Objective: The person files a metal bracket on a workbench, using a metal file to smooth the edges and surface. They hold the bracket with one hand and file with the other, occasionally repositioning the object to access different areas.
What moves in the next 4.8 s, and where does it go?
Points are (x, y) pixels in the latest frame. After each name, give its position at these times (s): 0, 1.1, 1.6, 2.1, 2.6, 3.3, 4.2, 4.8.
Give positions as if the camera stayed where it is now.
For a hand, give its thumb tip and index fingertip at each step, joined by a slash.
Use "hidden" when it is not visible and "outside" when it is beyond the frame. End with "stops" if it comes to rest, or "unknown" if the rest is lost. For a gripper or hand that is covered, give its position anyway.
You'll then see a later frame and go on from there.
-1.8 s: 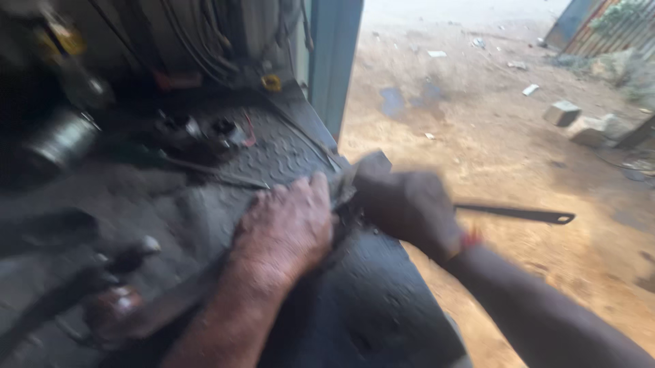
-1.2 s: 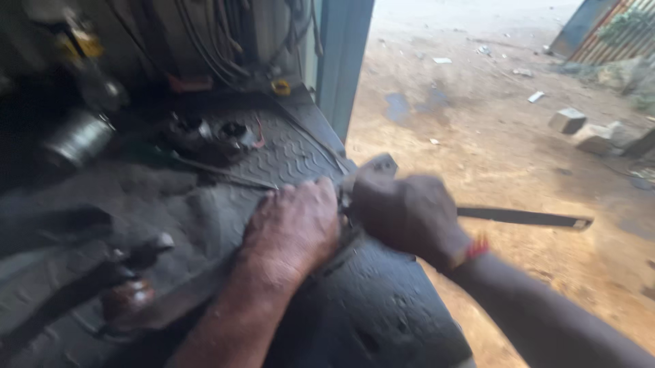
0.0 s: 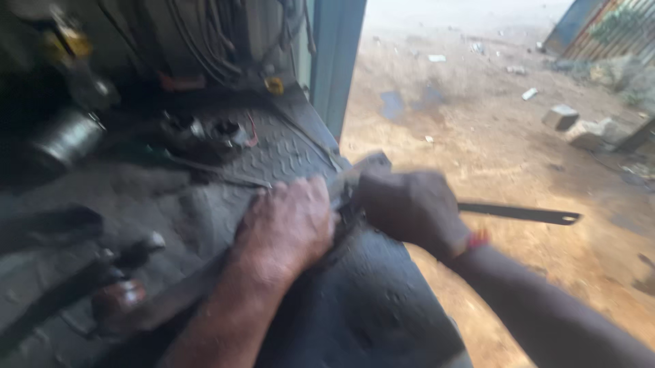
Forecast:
flat metal hacksaw blade used as a file: (473, 209) (471, 200) (501, 180) (497, 215) (461, 294) (467, 281) (292, 348) (292, 348)
long metal bracket with pivot arm: (219, 270) (224, 268) (215, 264) (218, 273) (284, 235) (284, 235) (284, 235) (254, 236)
dark grey rag: (49, 227) (49, 227) (49, 227) (49, 227) (49, 227) (1, 214) (272, 163) (416, 166)
left hand: (338, 212)/(313, 202) (332, 205)/(311, 196) (333, 215)/(311, 197) (327, 218)/(319, 203) (314, 179)/(288, 137) outside (313, 282)/(288, 211) (121, 289)/(133, 268)
right hand: (370, 183)/(370, 187) (360, 177)/(362, 177) (398, 163)/(391, 167) (390, 195)/(381, 187) (344, 295)/(344, 279) (349, 297)/(347, 293) (280, 236)/(293, 150) (412, 162)/(385, 171)

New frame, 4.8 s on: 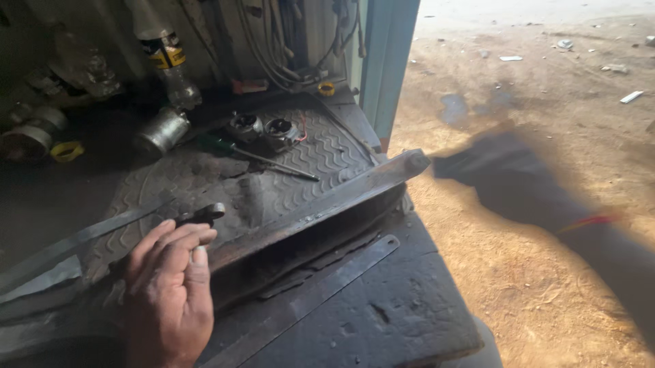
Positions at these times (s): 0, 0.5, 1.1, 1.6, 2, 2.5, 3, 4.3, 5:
flat metal hacksaw blade used as a file: (302, 304) (302, 304) (302, 304) (302, 304) (302, 304) (302, 304) (443, 262) (478, 208) (443, 221)
long metal bracket with pivot arm: (302, 219) (365, 185) (302, 219) (261, 241) (303, 224) (307, 211) (329, 207) (261, 262) (393, 197)
dark grey rag: (461, 166) (237, 237) (353, 180) (289, 201) (385, 175) (212, 191) stops
left hand: (201, 249)/(210, 234) (220, 255)/(213, 239) (221, 254)/(217, 245) (233, 256)/(221, 240) (240, 263)/(220, 246) (241, 261)/(223, 239) (271, 256)/(257, 234) (386, 219)/(366, 181) (399, 219)/(369, 192)
right hand: (453, 161)/(426, 168) (286, 253)/(251, 243) (385, 188)/(367, 175) (320, 220)/(291, 221) (391, 170)/(379, 167) (314, 276)/(323, 273) (322, 313)/(316, 298) (491, 240)/(479, 203) (442, 261)/(425, 219)

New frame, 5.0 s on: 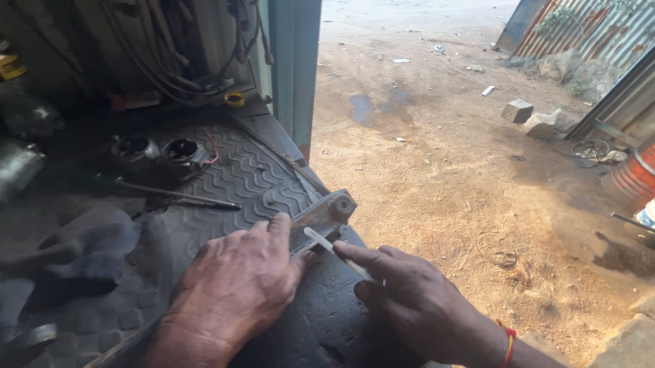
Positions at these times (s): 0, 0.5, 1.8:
flat metal hacksaw blade used as a file: (353, 265) (382, 257) (345, 241)
left hand: (311, 253)/(276, 223) (307, 254)/(269, 219) (302, 249)/(269, 235)
right hand: (360, 294)/(338, 248) (354, 280)/(343, 239) (335, 257)/(337, 227)

